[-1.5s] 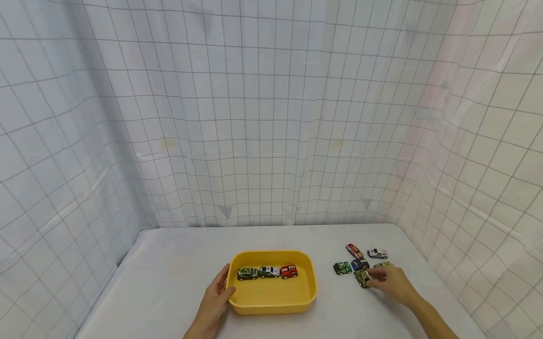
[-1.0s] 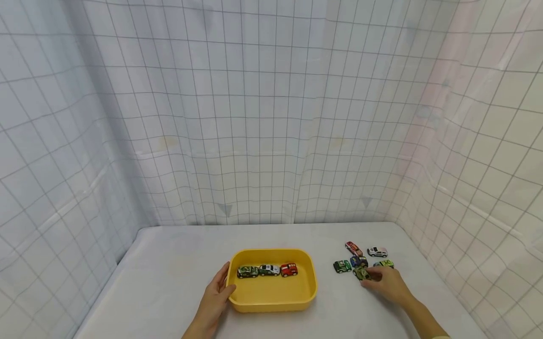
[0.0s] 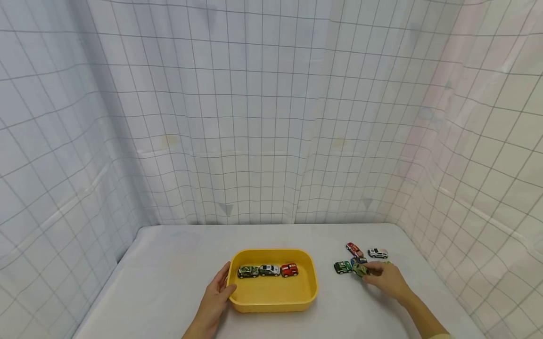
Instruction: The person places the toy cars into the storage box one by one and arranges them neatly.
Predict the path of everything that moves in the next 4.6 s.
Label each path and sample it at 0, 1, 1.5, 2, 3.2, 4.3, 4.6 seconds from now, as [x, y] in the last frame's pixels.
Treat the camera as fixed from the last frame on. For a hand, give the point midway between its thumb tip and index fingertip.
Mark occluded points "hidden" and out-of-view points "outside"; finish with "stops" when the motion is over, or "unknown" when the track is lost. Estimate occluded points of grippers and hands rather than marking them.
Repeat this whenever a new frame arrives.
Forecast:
olive camouflage toy car: [361, 269] [345, 262] [335, 259] [321, 257] [277, 271] [246, 282] [245, 283]
right hand: [354, 272] [337, 263] [327, 261] [313, 259] [270, 272] [241, 281] [240, 281]

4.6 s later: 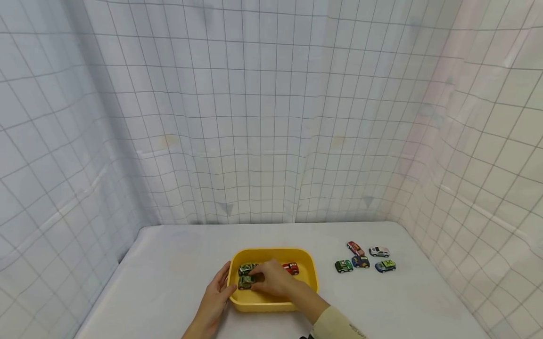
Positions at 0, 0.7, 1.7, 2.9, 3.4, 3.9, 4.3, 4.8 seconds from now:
right hand: [240, 281] [248, 277] [282, 263] [329, 254] [354, 255] [371, 258] [374, 264] [373, 264]

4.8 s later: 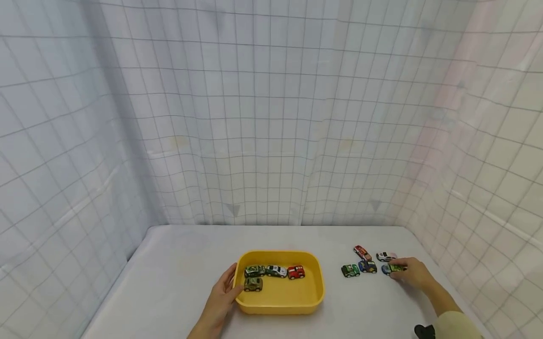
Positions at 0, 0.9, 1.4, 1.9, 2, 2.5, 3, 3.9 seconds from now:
lime green and blue toy car: [392, 269] [387, 260] [377, 256] [363, 254] [360, 253] [350, 254] [342, 255] [330, 254]
right hand: [380, 269] [376, 262] [363, 258] [350, 256] [347, 255] [337, 255] [329, 255] [317, 255]

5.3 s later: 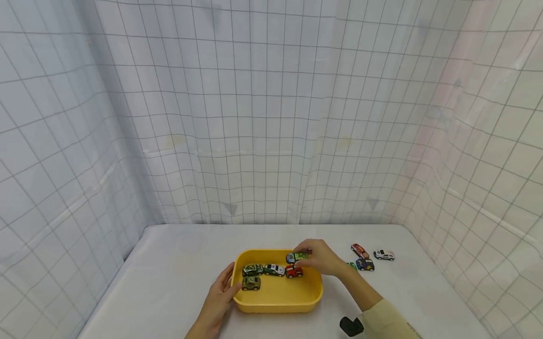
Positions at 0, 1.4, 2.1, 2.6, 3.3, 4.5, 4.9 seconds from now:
lime green and blue toy car: [297, 257] [272, 279] stops
right hand: [284, 258] [259, 280] [260, 279] [259, 271] [269, 262] [298, 255] [312, 254]

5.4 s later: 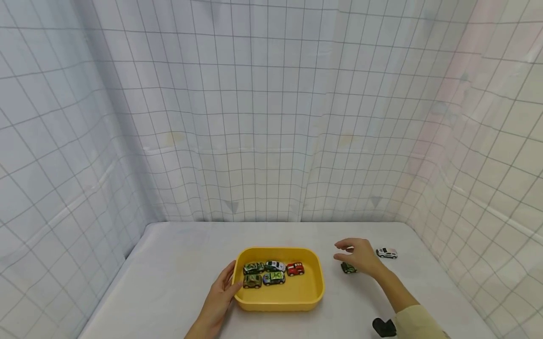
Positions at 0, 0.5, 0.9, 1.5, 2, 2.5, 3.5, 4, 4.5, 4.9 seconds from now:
white toy car: [386, 252] [386, 252] [386, 252] [386, 252] [386, 252] [387, 252] [387, 252] [389, 247] [384, 241] [374, 240]
right hand: [326, 251] [337, 249] [344, 249] [357, 250] [368, 249] [379, 249] [381, 252] [384, 248] [378, 242] [367, 241]

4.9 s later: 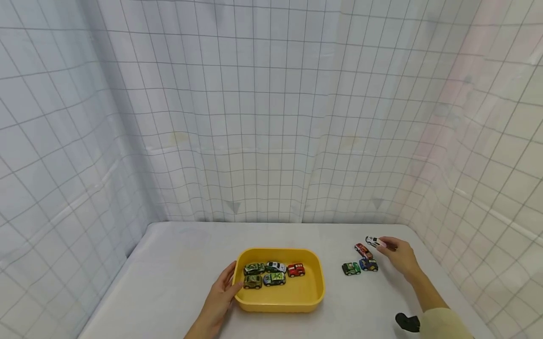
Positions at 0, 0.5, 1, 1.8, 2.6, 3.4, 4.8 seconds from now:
white toy car: [376, 242] [363, 241] [358, 241] [343, 248] [329, 252] [309, 259] [295, 280]
right hand: [369, 243] [358, 241] [352, 242] [337, 248] [321, 252] [300, 259] [288, 281]

